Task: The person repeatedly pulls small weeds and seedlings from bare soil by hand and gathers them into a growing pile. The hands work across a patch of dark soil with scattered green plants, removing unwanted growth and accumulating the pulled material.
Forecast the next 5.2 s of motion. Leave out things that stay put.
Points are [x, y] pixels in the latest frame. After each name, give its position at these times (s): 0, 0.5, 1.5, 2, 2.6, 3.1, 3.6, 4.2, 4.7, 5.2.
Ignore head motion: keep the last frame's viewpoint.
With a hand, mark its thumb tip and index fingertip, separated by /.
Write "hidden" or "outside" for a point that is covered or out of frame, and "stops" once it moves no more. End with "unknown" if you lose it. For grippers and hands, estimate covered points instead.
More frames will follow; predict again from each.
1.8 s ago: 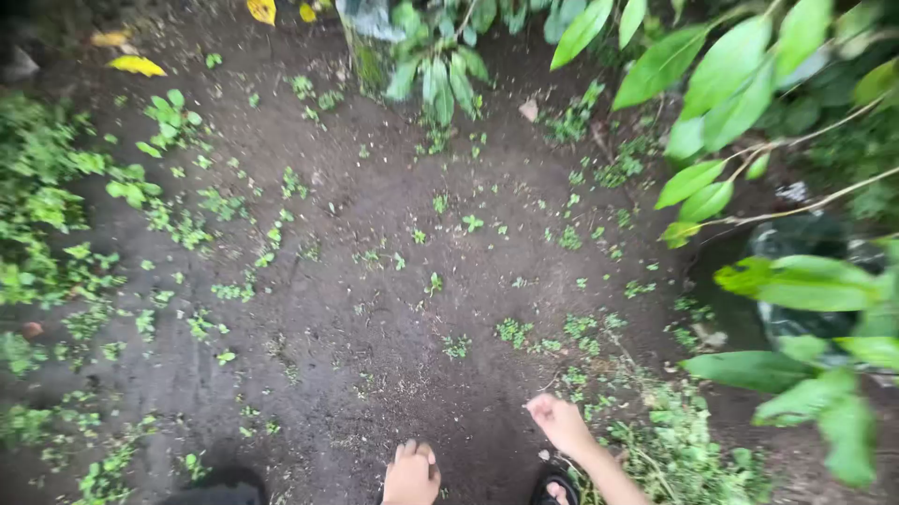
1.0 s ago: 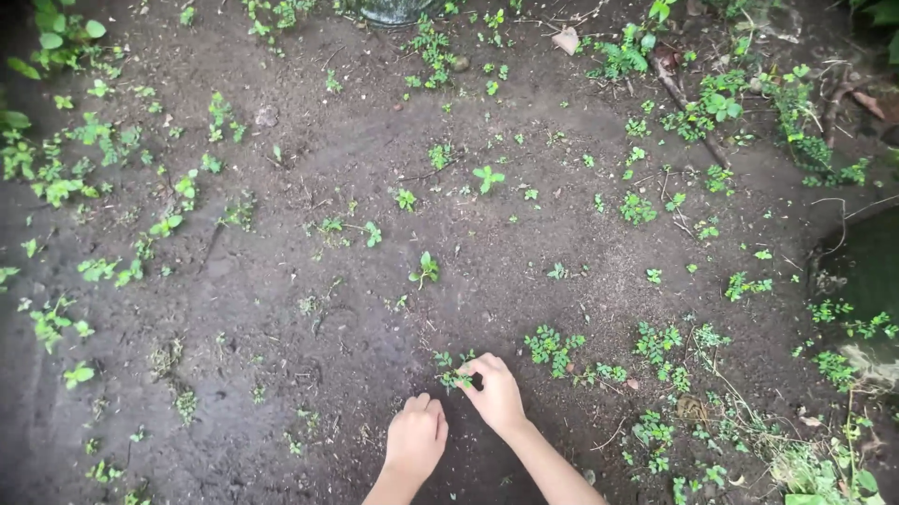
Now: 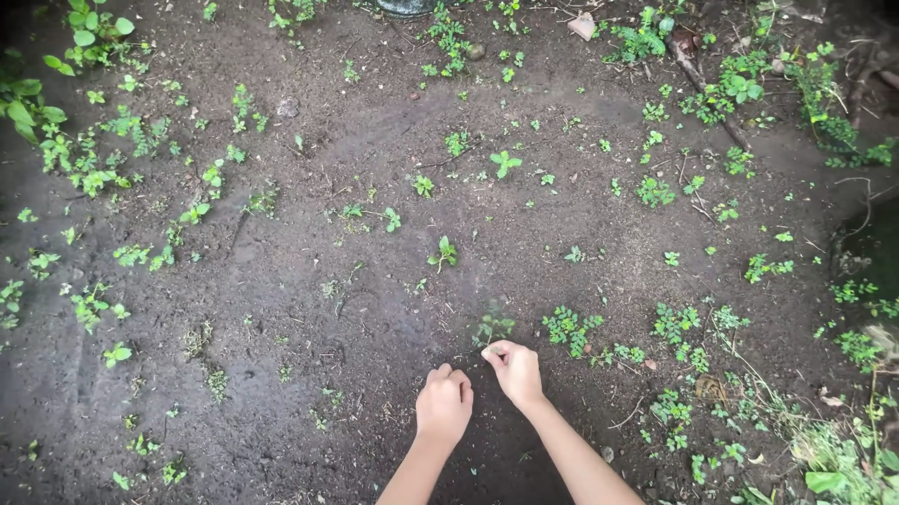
leafy weed bunch: [493, 327] [522, 318] [510, 325] [469, 325] [449, 330] [445, 337] [492, 340] [604, 353] [598, 335] [599, 336]
round-leaved weed sprig: [570, 328] [570, 328] [570, 328] [558, 328] [564, 328] [464, 350] hidden hidden hidden hidden
small weed sprig: [673, 323] [673, 323] [673, 323] [673, 323] [673, 323] [673, 323] [673, 323] [673, 323] [673, 323] [657, 337]
left hand: [465, 386]/[464, 393] [504, 339]/[501, 333] [479, 338]/[477, 345] [460, 340]/[457, 348] [460, 334]/[460, 335] [465, 332]/[463, 328] [480, 326]/[479, 317] [549, 361]/[544, 350] [543, 358]/[534, 345] [545, 359]/[537, 355]
right hand: [485, 352]/[485, 355] [509, 341]/[505, 337] [543, 343]/[551, 339] [558, 341]/[558, 339] [559, 336]/[566, 330] [475, 332]/[480, 331] [500, 335]/[500, 332] [649, 341]/[634, 332] [638, 368]/[648, 351] [628, 347]/[630, 344]

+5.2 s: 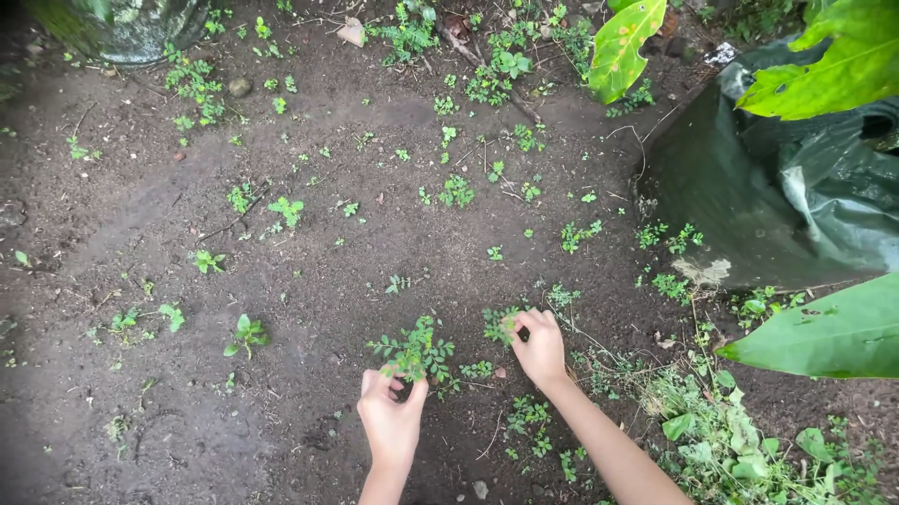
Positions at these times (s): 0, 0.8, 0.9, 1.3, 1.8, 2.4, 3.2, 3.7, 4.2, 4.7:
leafy weed bunch: [416, 352] [483, 323] [480, 311] [466, 319] [489, 341] [498, 365] [432, 352] [440, 362] [432, 364] [409, 354]
handful of tiny weeds: hidden hidden hidden hidden hidden hidden hidden [572, 365] [590, 370] [575, 391]
left hand: [419, 379]/[411, 377] [472, 359]/[469, 349] [480, 351]/[472, 346] [470, 354]/[462, 338] [476, 370]/[474, 355] [474, 386]/[476, 378] [424, 393]/[417, 381] [436, 406]/[428, 395] [429, 406]/[422, 403] [412, 397]/[407, 404]
right hand: [511, 333]/[511, 330] [508, 347]/[502, 342] [504, 347]/[500, 345] [489, 356]/[489, 347] [500, 383]/[492, 377] [504, 393]/[499, 392] [589, 389]/[589, 371] [567, 372]/[568, 374] [588, 369]/[586, 373] [570, 402]/[573, 388]

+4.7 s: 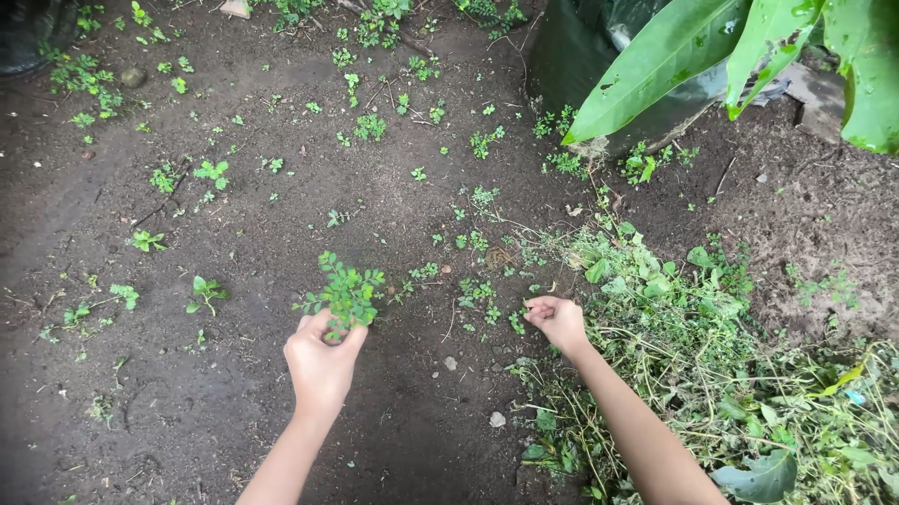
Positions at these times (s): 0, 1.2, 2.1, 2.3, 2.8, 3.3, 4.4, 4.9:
leafy weed bunch: [344, 293] [334, 302] [330, 300] [329, 301] [336, 299] [333, 301] [323, 300] [321, 302]
handful of tiny weeds: [528, 307] [495, 287] [511, 318] [521, 309] [521, 297] [520, 296] [550, 276] [551, 291]
right hand: [526, 318]/[526, 306] [497, 292]/[496, 290] [505, 324]/[503, 315] [510, 314]/[509, 307] [503, 309]/[509, 289] [508, 298]/[511, 296] [533, 270]/[537, 269] [534, 300]/[535, 285]

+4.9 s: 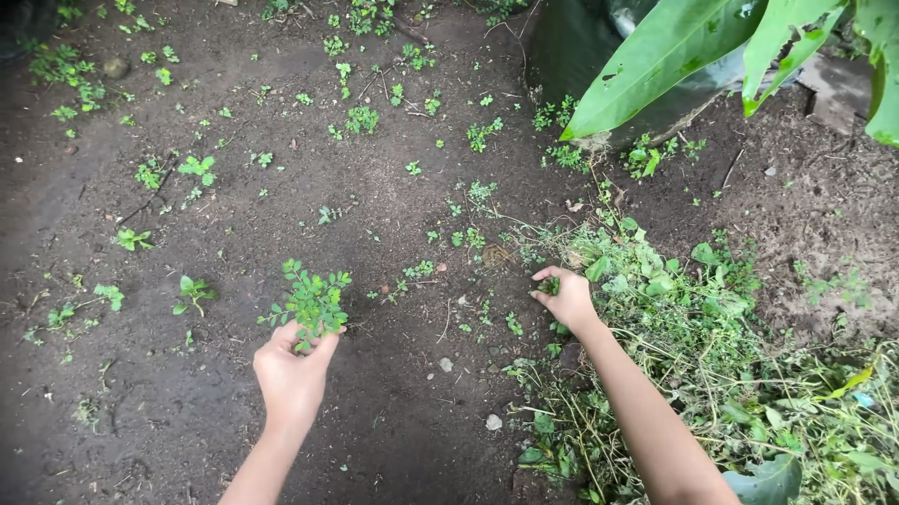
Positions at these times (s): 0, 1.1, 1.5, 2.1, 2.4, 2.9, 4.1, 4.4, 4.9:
leafy weed bunch: [312, 302] [309, 303] [311, 301] [307, 304] [309, 303] [304, 301] [304, 305] [296, 304] [291, 330]
handful of tiny weeds: [549, 286] [531, 317] [533, 312] [547, 302] [528, 309] [530, 302] [500, 317] [507, 308] [553, 291]
left hand: [333, 333]/[331, 336] [328, 335]/[327, 340] [332, 334]/[329, 338] [330, 334]/[328, 335] [332, 334]/[329, 338] [330, 334]/[328, 337] [332, 332]/[328, 338] [327, 331]/[321, 334] [309, 353]/[309, 352]
right hand: [532, 295]/[533, 280] [518, 335]/[526, 330] [520, 325]/[519, 324] [525, 312]/[529, 308] [511, 322]/[513, 307] [510, 313]/[511, 306] [488, 331]/[489, 316] [490, 314]/[491, 312] [524, 300]/[528, 287]

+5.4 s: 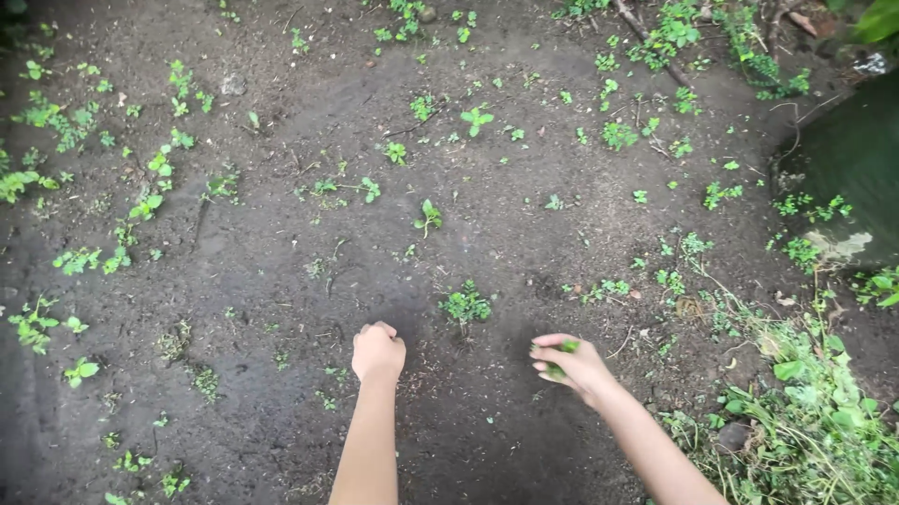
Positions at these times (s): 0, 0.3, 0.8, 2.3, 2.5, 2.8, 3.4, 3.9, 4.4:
handful of tiny weeds: [563, 358] [488, 331] hidden hidden hidden hidden hidden hidden hidden
handful of tiny seedlings: hidden hidden hidden [603, 298] [572, 303] [563, 304] [633, 308] [615, 298] [594, 303]
thin twig: hidden hidden [534, 353] [549, 358] [580, 358] [541, 342] [450, 303] [451, 312] [451, 312]
left hand: [390, 342]/[397, 336] [358, 360]/[365, 358] [424, 310]/[429, 310] [504, 374]/[501, 376] [529, 374]/[526, 377] [504, 369]/[502, 365] [456, 358]/[430, 337] [510, 377]/[501, 357] [517, 383]/[511, 367]
right hand: [536, 353]/[534, 342] [480, 347]/[495, 316] [603, 339]/[597, 318] [595, 302]/[595, 303] [572, 306]/[572, 300] [564, 304]/[566, 300] [626, 306]/[624, 297] [613, 296]/[612, 295] [588, 308]/[589, 298]

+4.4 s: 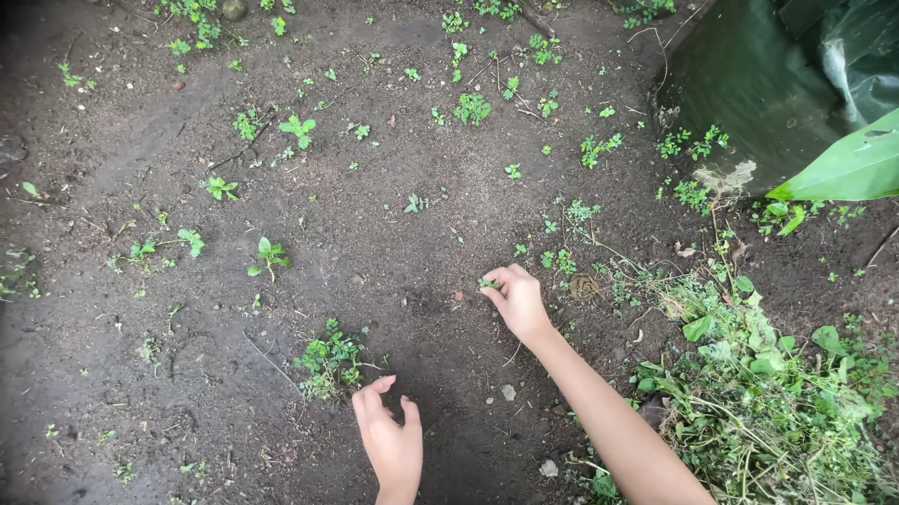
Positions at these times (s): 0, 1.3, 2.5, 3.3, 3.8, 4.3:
handful of tiny seedlings: [489, 283] [561, 271] [568, 272] [558, 276] [568, 271] [558, 270]
left hand: [403, 401]/[393, 385] [438, 388]/[432, 365] [446, 391]/[451, 377] stops
right hand: [483, 291]/[483, 279] [549, 264]/[549, 264] [551, 258]/[552, 262] [541, 268]/[540, 263] [555, 260]/[554, 261] [539, 265]/[544, 259]

